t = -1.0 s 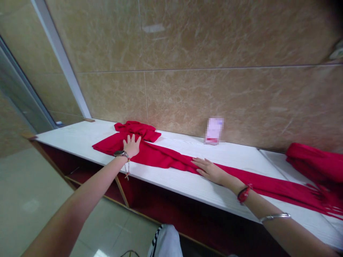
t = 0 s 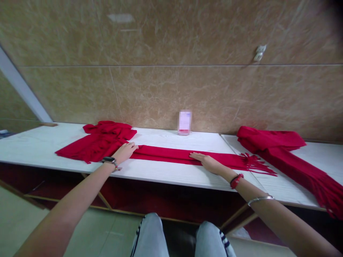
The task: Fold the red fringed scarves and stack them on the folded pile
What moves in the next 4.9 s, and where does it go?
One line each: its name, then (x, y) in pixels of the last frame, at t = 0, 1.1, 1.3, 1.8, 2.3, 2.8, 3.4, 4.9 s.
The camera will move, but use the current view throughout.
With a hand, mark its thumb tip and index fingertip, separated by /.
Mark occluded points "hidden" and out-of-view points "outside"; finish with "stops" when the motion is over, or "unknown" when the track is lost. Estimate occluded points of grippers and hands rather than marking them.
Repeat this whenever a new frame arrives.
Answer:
left hand: (133, 150)/(138, 150) (143, 161)/(160, 157) (160, 155)/(170, 153) (172, 154)/(177, 150) (191, 150)/(195, 145) (190, 152)/(195, 147) (190, 151)/(194, 147) (205, 153)/(210, 150)
right hand: (202, 162)/(188, 156) (214, 166)/(201, 162) (211, 165)/(197, 160) (208, 158)/(202, 151) (205, 153)/(199, 146) (221, 150)/(215, 147) (225, 153)/(220, 152) (221, 147)/(215, 142)

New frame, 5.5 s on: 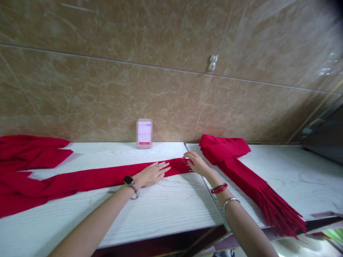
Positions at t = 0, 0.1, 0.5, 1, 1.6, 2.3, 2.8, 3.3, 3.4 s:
right hand: (190, 163)/(183, 160) (188, 166)/(183, 166) (198, 160)/(195, 162) (193, 163)/(187, 164) (191, 163)/(187, 164) (194, 161)/(190, 162) (193, 160)/(188, 160) (193, 163)/(188, 164) (197, 160)/(194, 163)

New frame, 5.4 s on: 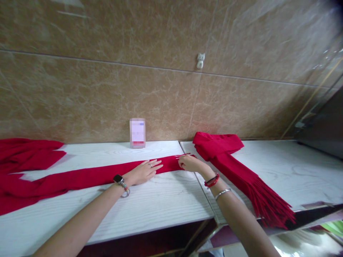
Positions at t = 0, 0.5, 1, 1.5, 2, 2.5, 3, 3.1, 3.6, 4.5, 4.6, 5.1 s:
left hand: (156, 172)/(164, 167) (156, 172)/(164, 167) (156, 172)/(164, 167) (156, 171)/(162, 164) (150, 171)/(151, 165) (150, 173)/(142, 163) (149, 173)/(149, 163) (149, 173)/(149, 163) (149, 172)/(149, 163) (149, 172)/(148, 162) (150, 172)/(148, 162) (118, 177)/(118, 167)
right hand: (185, 163)/(183, 166) (186, 161)/(183, 163) (172, 165)/(169, 156) (167, 165)/(164, 155) (168, 164)/(166, 156) (170, 169)/(166, 164) (154, 167)/(152, 160) (160, 168)/(157, 160) (166, 162)/(164, 154) (157, 165)/(155, 158) stops

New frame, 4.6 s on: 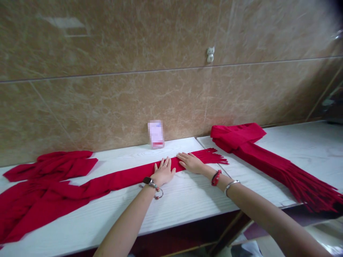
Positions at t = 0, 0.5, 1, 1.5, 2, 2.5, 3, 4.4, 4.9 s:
left hand: (175, 168)/(171, 159) (147, 175)/(144, 167) (156, 172)/(157, 163) (153, 173)/(154, 164) (148, 173)/(147, 165) (149, 172)/(149, 165) (114, 183)/(114, 175) (133, 180)/(136, 171) (132, 183)/(135, 173)
right hand: (179, 163)/(175, 156) (181, 163)/(177, 156) (181, 163)/(178, 157) (160, 168)/(158, 160) (190, 163)/(184, 161) (169, 171)/(166, 162) (164, 176)/(160, 167) (156, 176)/(152, 168) (182, 169)/(176, 163)

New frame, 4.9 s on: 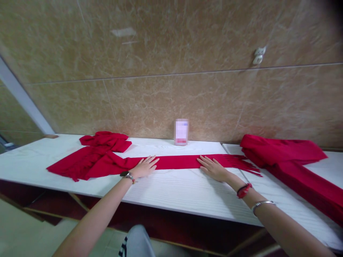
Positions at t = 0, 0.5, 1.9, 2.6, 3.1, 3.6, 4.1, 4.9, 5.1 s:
left hand: (155, 167)/(159, 160) (170, 167)/(171, 159) (177, 164)/(178, 158) (166, 158)/(167, 156) (173, 162)/(175, 155) (177, 155)/(176, 157) (178, 152)/(179, 150) (182, 169)/(187, 163) (180, 169)/(185, 164)
right hand: (202, 168)/(196, 161) (188, 171)/(185, 161) (226, 161)/(223, 157) (187, 166)/(183, 166) (190, 163)/(186, 162) (195, 164)/(190, 162) (197, 162)/(191, 159) (219, 167)/(209, 160) (218, 168)/(208, 162)

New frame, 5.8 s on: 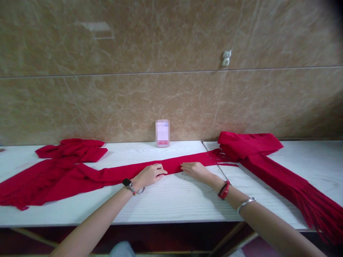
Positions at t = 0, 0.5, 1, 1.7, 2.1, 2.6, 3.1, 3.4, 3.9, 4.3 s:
red fringed scarf: (120, 174) (120, 174) (120, 174) (120, 174) (123, 171) (124, 172) (119, 174) (120, 173) (127, 171) (145, 167)
left hand: (164, 174)/(168, 175) (165, 170)/(169, 168) (164, 172)/(170, 164) (162, 172)/(165, 162) (172, 159)/(173, 157) (172, 161)/(167, 161) (172, 159)/(167, 159) (170, 157)/(166, 158) (173, 143)/(174, 144) (191, 142)/(193, 142)
right hand: (184, 171)/(180, 170) (177, 176)/(171, 167) (207, 168)/(202, 161) (206, 161)/(201, 158) (183, 173)/(181, 172) (179, 170)/(178, 171) (176, 171)/(174, 170) (176, 167)/(175, 167) (183, 154)/(175, 146) (201, 153)/(193, 143)

